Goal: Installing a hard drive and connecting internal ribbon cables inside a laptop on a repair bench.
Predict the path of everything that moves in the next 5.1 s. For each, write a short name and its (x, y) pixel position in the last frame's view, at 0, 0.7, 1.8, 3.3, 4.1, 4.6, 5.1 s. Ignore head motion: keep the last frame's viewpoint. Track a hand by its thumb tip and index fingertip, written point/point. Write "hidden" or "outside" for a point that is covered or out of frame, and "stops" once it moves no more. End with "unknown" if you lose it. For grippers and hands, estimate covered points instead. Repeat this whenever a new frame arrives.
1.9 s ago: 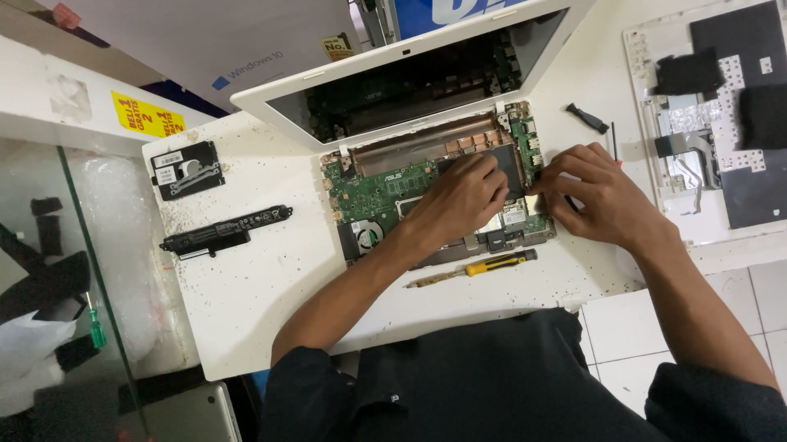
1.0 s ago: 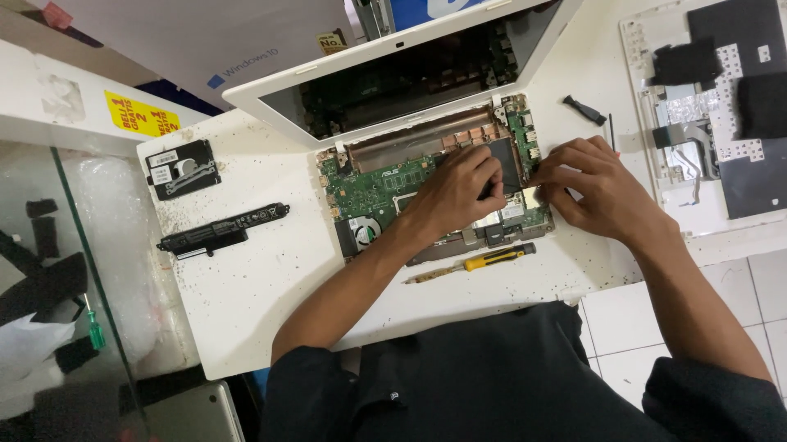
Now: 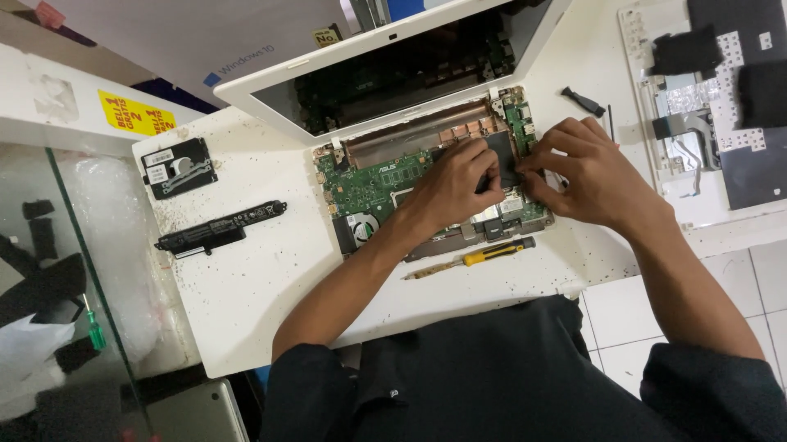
thin black laptop cable: (515, 169) (512, 140) (495, 129) (507, 117) (504, 133) hidden hidden
right hand: (522, 180)/(521, 168) (522, 133)/(508, 114) (494, 112)/(500, 115) (522, 84)/(520, 86) (504, 101)/(501, 97) (503, 124)/(500, 119) (507, 117)/(503, 114)

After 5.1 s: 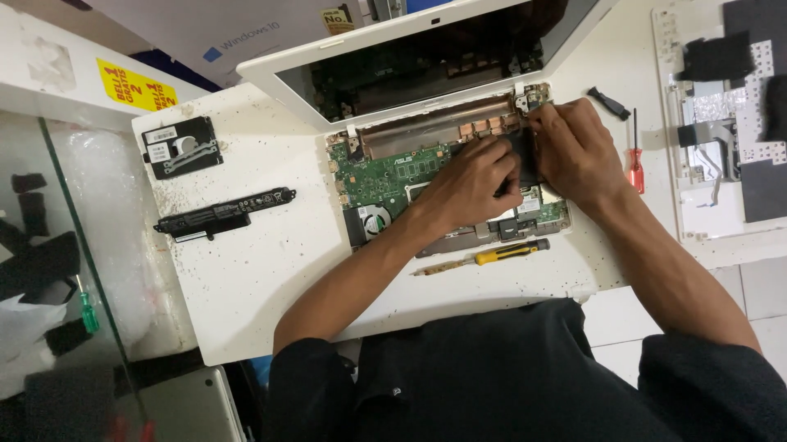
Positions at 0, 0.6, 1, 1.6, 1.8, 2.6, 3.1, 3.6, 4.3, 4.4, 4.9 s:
small black precision screwdriver: hidden hidden hidden (598, 130) (586, 137) (576, 135) stops
thin black laptop cable: hidden hidden hidden (547, 154) (548, 158) (546, 173) (550, 175) (546, 179) stops
left hand: (516, 182)/(505, 180) (516, 184)/(507, 180) (519, 187)/(509, 180) (525, 181)/(517, 181) (527, 182)/(519, 182) (525, 184)/(512, 188) (546, 194)/(539, 191) (538, 188)/(538, 184) (540, 190)/(535, 186) (541, 191)/(534, 186) (543, 197)/(537, 185)
right hand: (539, 116)/(535, 112) (541, 115)/(535, 112) (535, 118)/(531, 114) (603, 134)/(606, 131) (584, 143)/(593, 141) (549, 188)/(546, 177) (557, 191)/(556, 184) (554, 188)/(561, 185) (549, 190)/(552, 186) (550, 190)/(554, 184) (556, 197)/(551, 183)

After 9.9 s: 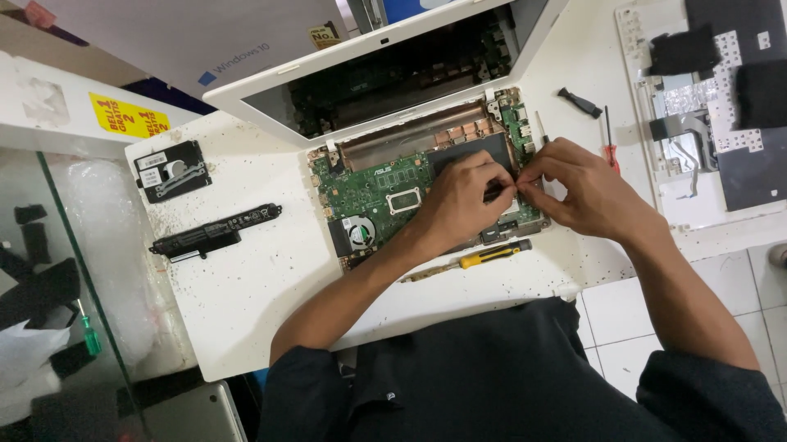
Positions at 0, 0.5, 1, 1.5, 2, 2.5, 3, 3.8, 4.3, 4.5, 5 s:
left hand: (513, 189)/(509, 187) (512, 190)/(505, 194) (506, 191)/(500, 190) (500, 189)/(504, 185) (503, 196)/(504, 187) (508, 198)/(506, 183) (515, 202)/(507, 170) (505, 170)/(509, 156) (495, 164)/(514, 161) (501, 151)/(521, 162) (494, 155)/(520, 164)
right hand: (522, 193)/(519, 183) (519, 196)/(518, 187) (511, 192)/(514, 186) (516, 202)/(515, 190) (516, 201)/(512, 194) (514, 201)/(514, 194) (518, 202)/(515, 192) (538, 190)/(538, 174) (538, 184)/(539, 171) (537, 186)/(534, 176) (529, 187)/(531, 179)

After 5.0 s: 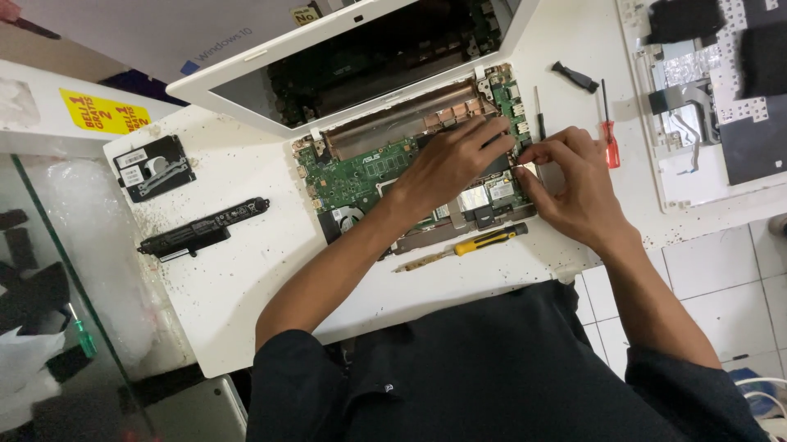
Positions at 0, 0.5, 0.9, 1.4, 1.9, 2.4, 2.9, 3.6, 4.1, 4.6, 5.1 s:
left hand: (483, 137)/(510, 146) (495, 146)/(502, 146) (508, 150)/(503, 150) (505, 151)/(504, 151) (506, 151)/(503, 149) (505, 153)/(500, 150) (506, 159)/(502, 150) (502, 159)/(498, 153) (510, 173)/(502, 157) (505, 168)/(504, 155) (505, 165)/(505, 154)

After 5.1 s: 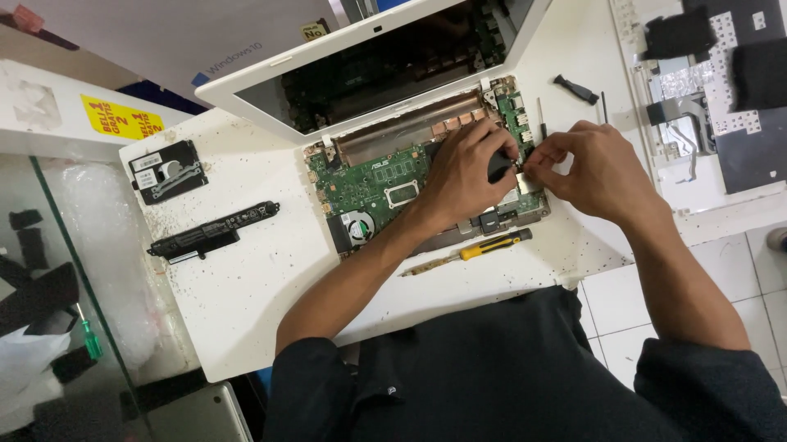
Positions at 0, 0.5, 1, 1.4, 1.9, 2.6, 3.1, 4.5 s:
left hand: (512, 169)/(512, 158) (514, 167)/(506, 157) (503, 162)/(511, 159) (500, 168)/(509, 168) (512, 170)/(507, 171) (510, 173)/(496, 178) (480, 146)/(496, 107) (518, 171)/(510, 173)

